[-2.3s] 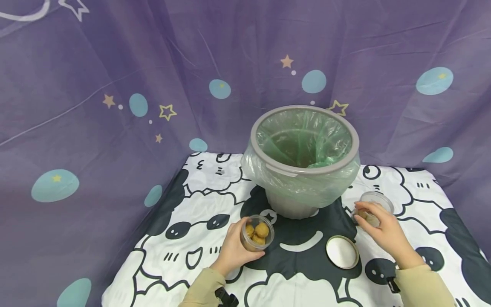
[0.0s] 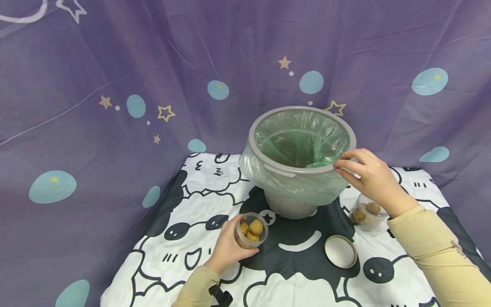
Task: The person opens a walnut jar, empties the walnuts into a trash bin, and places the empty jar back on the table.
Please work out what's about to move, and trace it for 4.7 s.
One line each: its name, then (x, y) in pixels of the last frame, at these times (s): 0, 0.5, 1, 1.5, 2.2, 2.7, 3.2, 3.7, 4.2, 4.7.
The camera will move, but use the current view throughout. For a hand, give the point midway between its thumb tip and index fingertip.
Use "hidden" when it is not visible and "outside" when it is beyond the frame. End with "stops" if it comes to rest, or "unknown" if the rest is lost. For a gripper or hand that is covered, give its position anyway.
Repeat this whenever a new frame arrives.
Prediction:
clear plastic jar: (250, 232) (241, 220) (231, 209) (230, 191) (227, 164) (232, 151) (240, 139) (249, 131) (254, 128) (255, 128)
bunch of walnuts: (252, 231) (241, 219) (232, 208) (231, 190) (228, 165) (231, 154) (240, 144) (248, 139) (252, 136) (253, 136)
left hand: (246, 232) (235, 221) (227, 209) (226, 192) (222, 166) (229, 154) (235, 142) (244, 134) (248, 130) (247, 129)

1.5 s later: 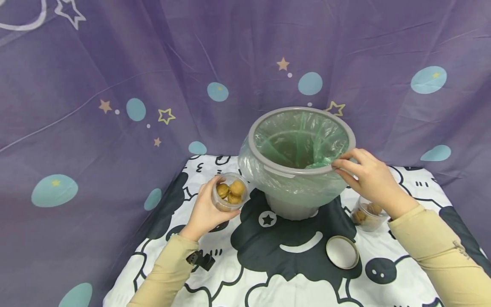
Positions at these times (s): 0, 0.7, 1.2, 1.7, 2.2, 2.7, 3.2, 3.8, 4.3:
clear plastic jar: (229, 193) (226, 166) (231, 153) (238, 141) (248, 132) (253, 129) stops
bunch of walnuts: (231, 192) (227, 167) (230, 156) (238, 146) (247, 141) (250, 138) stops
left hand: (226, 194) (222, 168) (228, 156) (234, 144) (243, 135) (246, 132) (246, 130) stops

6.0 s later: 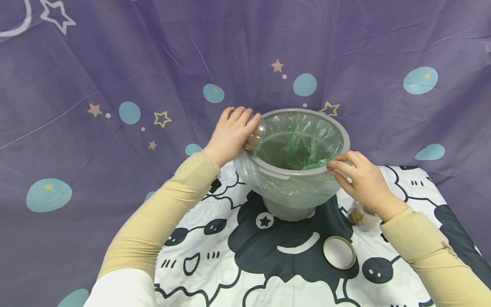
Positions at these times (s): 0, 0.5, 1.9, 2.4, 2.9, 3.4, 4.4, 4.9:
clear plastic jar: (254, 135) (254, 135) (248, 132) (243, 130) (238, 134) (230, 141) (225, 161) (223, 170)
left hand: (246, 127) (245, 127) (238, 129) (235, 130) (232, 136) (226, 143) (220, 162) (219, 172)

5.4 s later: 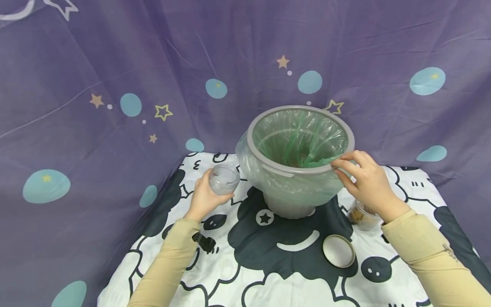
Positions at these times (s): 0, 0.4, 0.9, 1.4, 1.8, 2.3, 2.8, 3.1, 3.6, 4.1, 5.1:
clear plastic jar: (223, 181) (215, 187) (214, 192) (213, 193) (214, 193) (213, 193) (211, 194) (210, 197) (208, 200) (206, 204) (208, 208)
left hand: (219, 181) (214, 186) (212, 191) (211, 193) (211, 194) (210, 195) (209, 196) (207, 197) (205, 200) (204, 203) (202, 210)

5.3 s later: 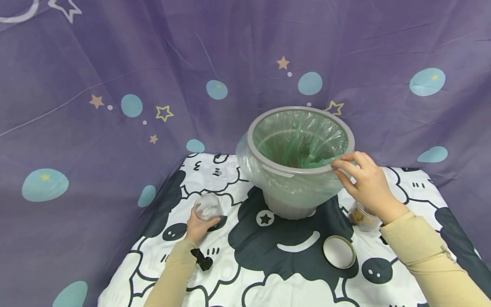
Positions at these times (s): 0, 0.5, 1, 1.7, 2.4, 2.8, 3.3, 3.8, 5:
left hand: (202, 211) (201, 213) (193, 216) (185, 205) (203, 180) (218, 159) (242, 149) (263, 153) (266, 158)

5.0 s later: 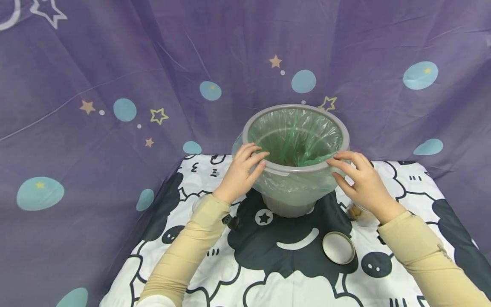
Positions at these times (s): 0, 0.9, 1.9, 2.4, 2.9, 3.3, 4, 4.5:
right hand: (325, 167) (334, 179) (342, 208) (352, 218) (369, 223) (376, 211) (365, 206) (363, 205)

